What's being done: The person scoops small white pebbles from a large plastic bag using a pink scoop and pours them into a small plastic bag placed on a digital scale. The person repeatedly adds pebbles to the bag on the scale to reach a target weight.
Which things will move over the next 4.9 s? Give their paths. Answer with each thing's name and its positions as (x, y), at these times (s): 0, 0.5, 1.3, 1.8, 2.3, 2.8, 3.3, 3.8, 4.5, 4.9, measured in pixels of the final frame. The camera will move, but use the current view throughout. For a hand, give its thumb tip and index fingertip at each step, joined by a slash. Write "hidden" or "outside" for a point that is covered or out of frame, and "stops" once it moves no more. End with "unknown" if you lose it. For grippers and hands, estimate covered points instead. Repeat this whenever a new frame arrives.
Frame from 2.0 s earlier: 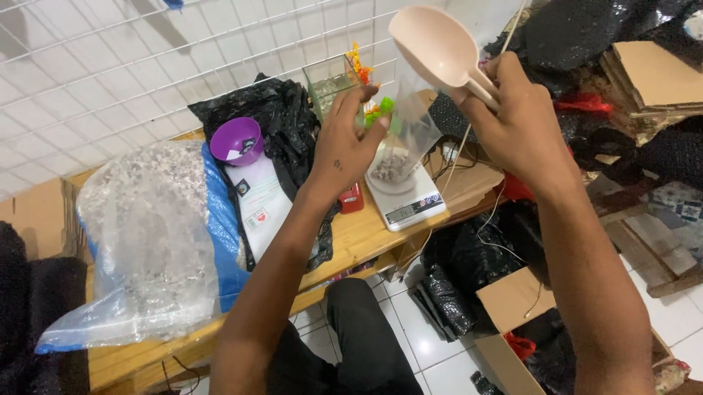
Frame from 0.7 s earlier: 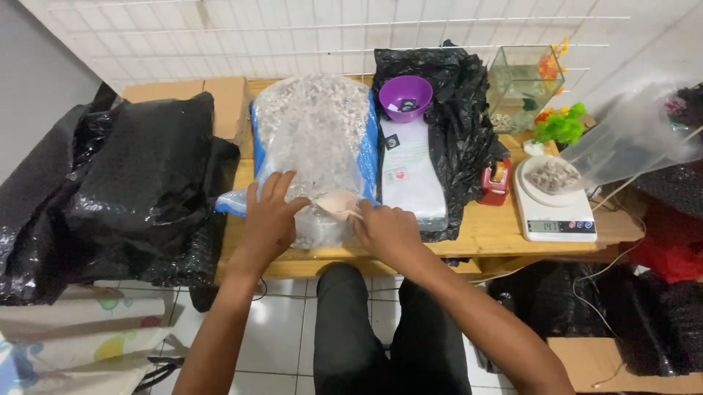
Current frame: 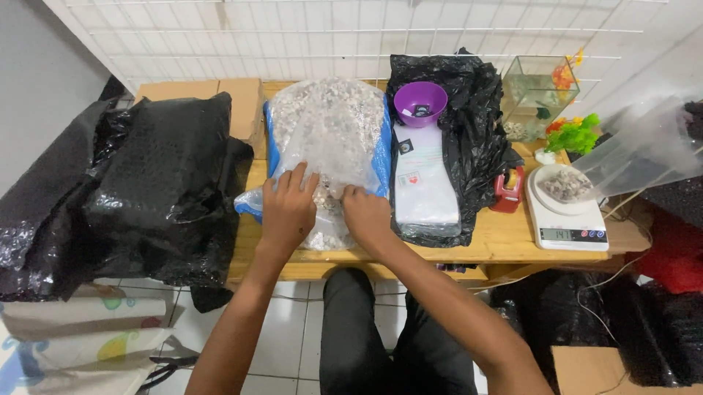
pink plastic scoop: (336, 192) (335, 193) (333, 195) (345, 211) (425, 210) (639, 205) outside outside outside outside
small clear bag of pebbles: (611, 161) (611, 161) (611, 161) (611, 161) (611, 161) (611, 161) (620, 177) (592, 175) stops
left hand: (307, 197)/(314, 177) (305, 200)/(314, 178) (305, 193)/(311, 171) (306, 186)/(312, 167) (348, 185)/(360, 171) (513, 164)/(528, 145) outside (662, 139)/(672, 143) (637, 128)/(649, 122) (640, 127)/(652, 124)
right hand: (352, 201)/(354, 198) (335, 199)/(339, 195) (338, 212)/(347, 206) (364, 237)/(365, 231) (446, 238)/(446, 229) (653, 250)/(663, 242) outside outside outside outside

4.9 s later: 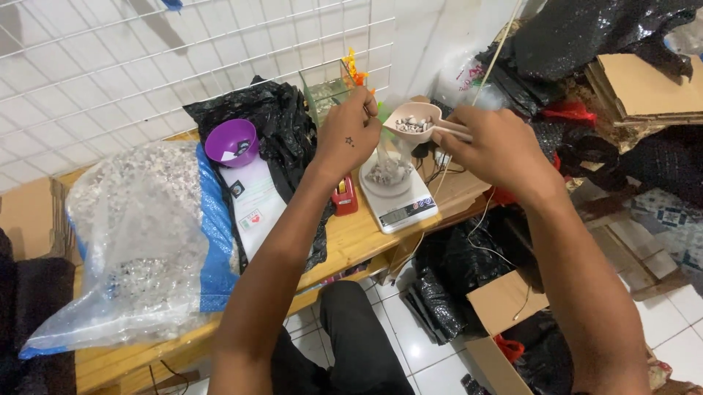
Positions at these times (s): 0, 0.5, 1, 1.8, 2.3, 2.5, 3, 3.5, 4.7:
pink plastic scoop: (416, 122) (416, 115) (417, 103) (394, 56) (410, 33) (409, 27) (411, 30) (438, 34) (234, 270)
small clear bag of pebbles: (389, 155) (390, 154) (391, 151) (392, 146) (392, 142) (393, 140) (394, 142) (396, 141) (410, 135)
left hand: (369, 121)/(374, 116) (373, 119)/(380, 114) (371, 119)/(373, 118) (372, 117)/(370, 105) (367, 104)/(368, 100) (369, 103)/(370, 99) (385, 105)/(379, 101) (374, 115)/(370, 112) (156, 299)/(159, 286)
right hand: (442, 139)/(448, 130) (440, 128)/(442, 113) (447, 104)/(460, 109) (424, 103)/(432, 101) (433, 84)/(445, 85) (432, 78)/(440, 77) (416, 80)/(435, 80) (435, 78)/(450, 80) (266, 282)/(271, 263)

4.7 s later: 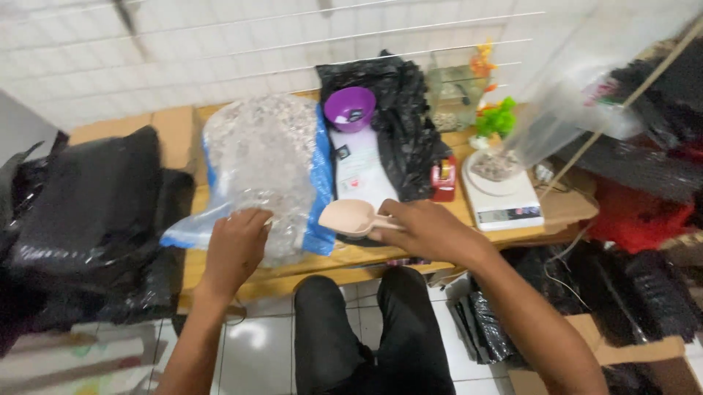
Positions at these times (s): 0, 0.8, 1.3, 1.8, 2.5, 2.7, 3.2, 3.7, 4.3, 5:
pink plastic scoop: (350, 218) (266, 215) (261, 208) (262, 211) (263, 216) (264, 215) (301, 224) (458, 197) (642, 147) (609, 104)
small clear bag of pebbles: (533, 137) (533, 137) (533, 137) (533, 137) (533, 137) (533, 137) (533, 137) (533, 137) (522, 146) (505, 149)
left hand: (267, 228)/(271, 217) (257, 244)/(247, 238) (260, 244)/(250, 238) (259, 242)/(248, 236) (264, 238)/(251, 208) (266, 242)/(248, 195) (249, 228)/(245, 197) (338, 188)/(340, 174) (569, 119)/(584, 95) (544, 111)/(542, 113)
right hand: (379, 236)/(382, 221) (286, 224)/(285, 218) (275, 224)/(278, 215) (261, 218)/(274, 220) (263, 228)/(273, 218) (277, 234)/(282, 223) (324, 246)/(320, 239) (478, 233)/(475, 220) (658, 191)/(655, 185) (624, 139)/(627, 129)

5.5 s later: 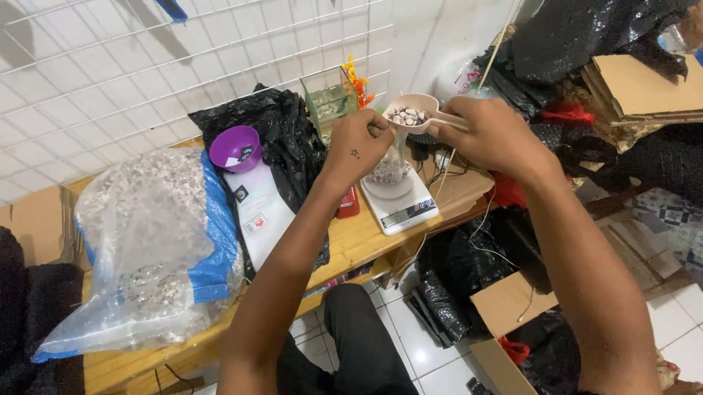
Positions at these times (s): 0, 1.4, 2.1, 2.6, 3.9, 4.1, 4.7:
pink plastic scoop: (414, 113) (418, 111) (430, 84) (296, 201) (161, 284) stops
left hand: (388, 131)/(389, 129) (395, 122)/(398, 128) (369, 141)/(366, 121) (213, 256)/(214, 247) (131, 313)/(133, 287) (131, 317)/(137, 286) (128, 318)/(135, 291)
right hand: (440, 132)/(441, 121) (465, 107)/(456, 107) (458, 112)/(469, 103) (337, 224)/(330, 196) (188, 285)/(189, 280) (188, 286)/(187, 283) (176, 295)/(181, 279)

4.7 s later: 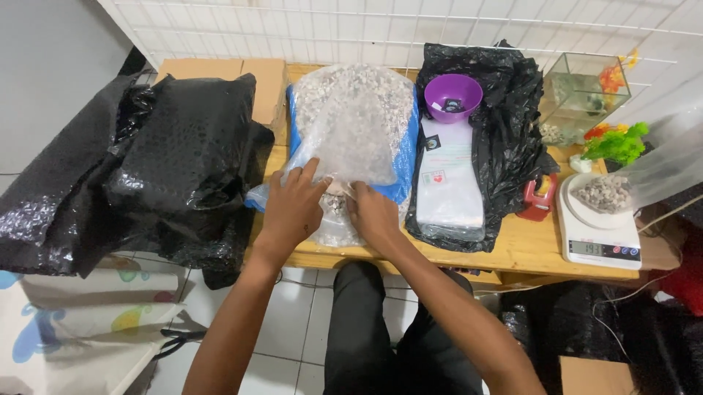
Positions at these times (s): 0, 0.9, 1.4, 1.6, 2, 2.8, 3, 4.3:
pink plastic scoop: (339, 191) (401, 222) (680, 215) outside outside outside outside outside
small clear bag of pebbles: (647, 174) (647, 174) (647, 174) (647, 174) (646, 187) (654, 181) (657, 184) (679, 188)
left hand: (315, 204)/(327, 184) (337, 207)/(342, 199) (484, 201)/(497, 184) (584, 200)/(597, 179) outside outside outside outside
right hand: (350, 205)/(356, 193) (429, 248)/(424, 235) outside outside outside outside stops

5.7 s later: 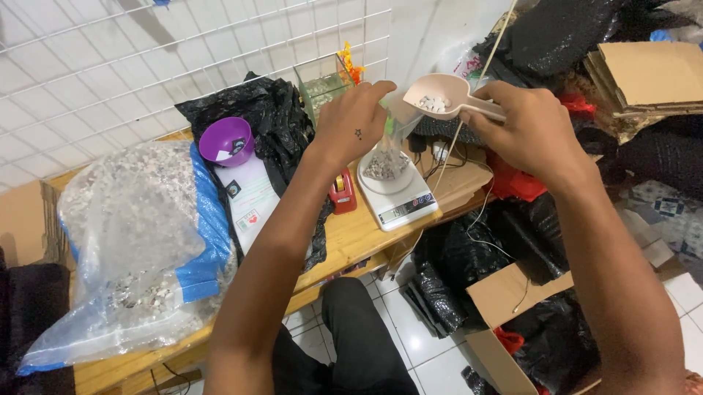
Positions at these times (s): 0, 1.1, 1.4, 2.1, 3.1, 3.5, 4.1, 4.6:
left hand: (375, 106)/(393, 88) (411, 80)/(408, 99) (417, 84)/(414, 104) (427, 82)/(417, 110) (415, 85)/(415, 104) (405, 83)/(402, 99) (410, 84)/(407, 102) (407, 77)/(401, 101)

